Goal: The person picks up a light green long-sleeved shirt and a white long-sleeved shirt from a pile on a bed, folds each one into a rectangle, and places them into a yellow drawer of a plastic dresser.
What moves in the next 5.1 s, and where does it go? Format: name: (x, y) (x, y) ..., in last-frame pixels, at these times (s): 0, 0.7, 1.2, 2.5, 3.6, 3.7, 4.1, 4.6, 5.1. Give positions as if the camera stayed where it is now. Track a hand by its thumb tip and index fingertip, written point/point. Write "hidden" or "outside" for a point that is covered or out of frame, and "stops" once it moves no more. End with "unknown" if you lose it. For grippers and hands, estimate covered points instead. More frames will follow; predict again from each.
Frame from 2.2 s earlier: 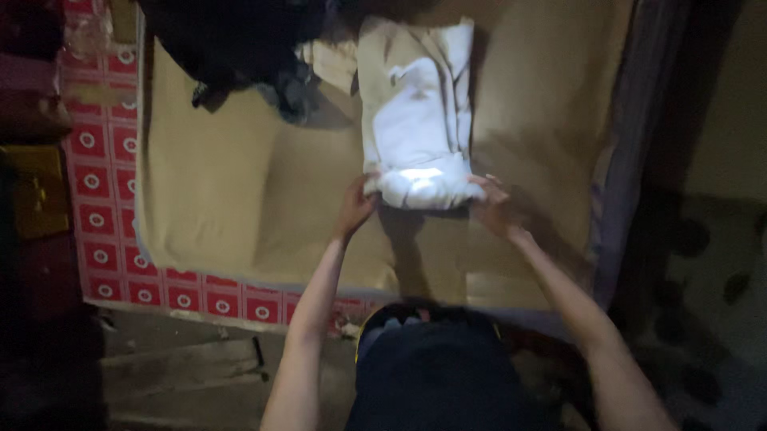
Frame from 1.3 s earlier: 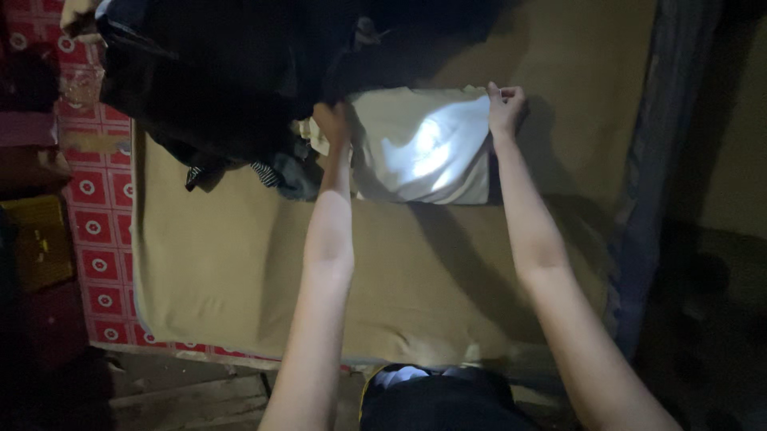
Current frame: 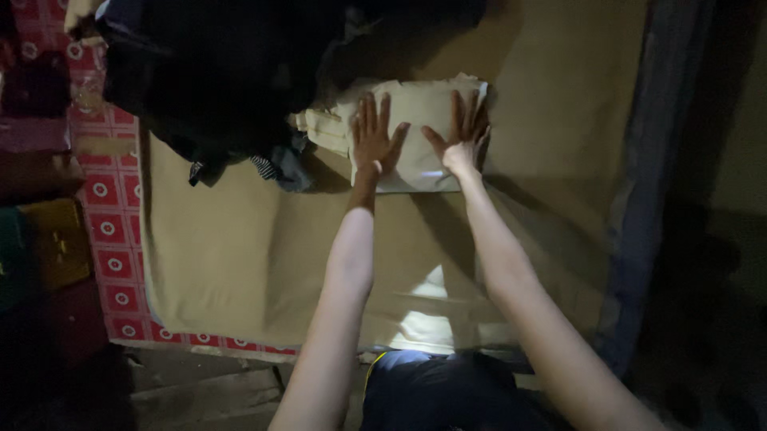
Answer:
white long-sleeved shirt with blue square print: (417, 134) (434, 144) (430, 205) (431, 201) (434, 205) (433, 203) (431, 203) (430, 228) (421, 337)
left hand: (407, 125)/(384, 94) (387, 180)/(406, 161) (349, 209)/(351, 209) (374, 227)/(372, 222) (365, 225)/(363, 217) (369, 210)/(370, 209) (366, 210)/(365, 215) (383, 229)/(401, 223) (367, 362)/(359, 328)
right hand: (423, 130)/(459, 92) (375, 204)/(403, 149) (441, 213)/(434, 201) (494, 211)/(504, 202) (470, 233)/(507, 225) (481, 231)/(496, 232) (478, 201)/(475, 199) (467, 227)/(456, 228) (472, 327)/(460, 306)

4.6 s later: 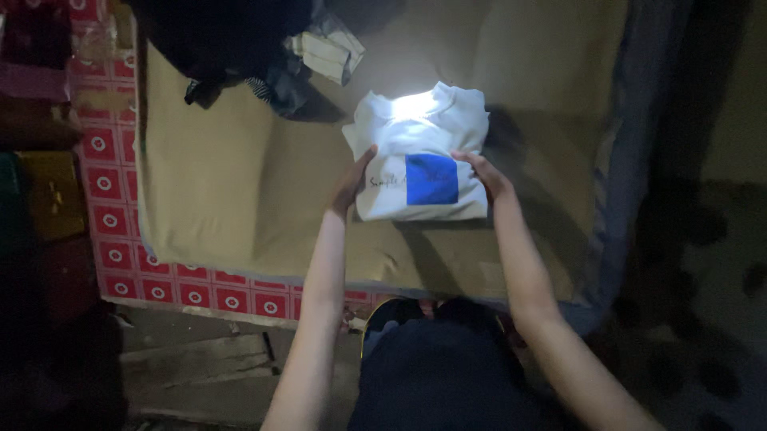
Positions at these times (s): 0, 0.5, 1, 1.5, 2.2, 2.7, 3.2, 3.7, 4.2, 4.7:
white long-sleeved shirt with blue square print: (421, 156) (402, 264) (278, 424) outside outside outside outside outside outside outside
left hand: (374, 148)/(392, 150) (351, 267)/(346, 243) outside/(262, 409) outside outside outside outside outside outside outside
right hand: (457, 154)/(447, 162) (455, 236)/(445, 222) (317, 340)/(315, 332) (186, 381)/(186, 370) (11, 367)/(39, 357) outside outside outside outside outside

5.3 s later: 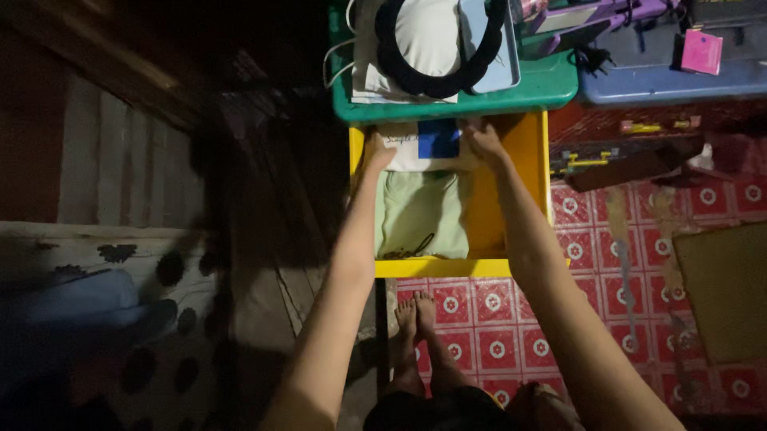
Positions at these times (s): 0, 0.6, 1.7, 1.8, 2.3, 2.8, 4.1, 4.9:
yellow plastic drawer: (453, 194) (453, 194) (442, 190) (446, 194) (456, 176) (445, 148) hidden hidden
left hand: (401, 141)/(382, 123) (385, 165)/(374, 141) (397, 233)/(386, 230) (368, 240)/(370, 232) (335, 211)/(348, 199) (339, 131)/(348, 126) outside outside
right hand: (463, 122)/(460, 125) (454, 147)/(452, 151) (535, 271)/(529, 262) (537, 255)/(527, 254) (551, 209)/(550, 193) (543, 118)/(547, 114) outside outside

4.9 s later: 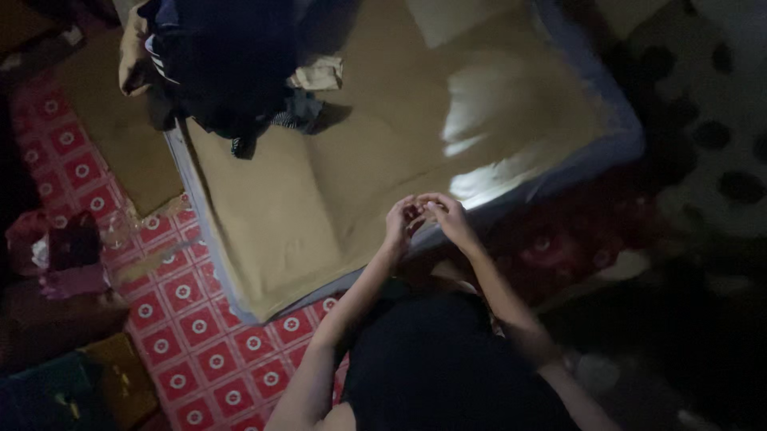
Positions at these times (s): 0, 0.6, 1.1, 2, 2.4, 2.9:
beige garment: (133, 54) (133, 54) (133, 54) (133, 54) (144, 46) (100, 63)
left hand: (407, 199)/(415, 198) (452, 157)/(453, 149) (412, 145)/(411, 138) (135, 54)/(124, 48) (146, 78)/(141, 75) (108, 81)/(111, 83)
right hand: (430, 204)/(422, 199) (472, 141)/(462, 143) (427, 125)/(418, 129) outside (219, 0)/outside (244, 4)/outside

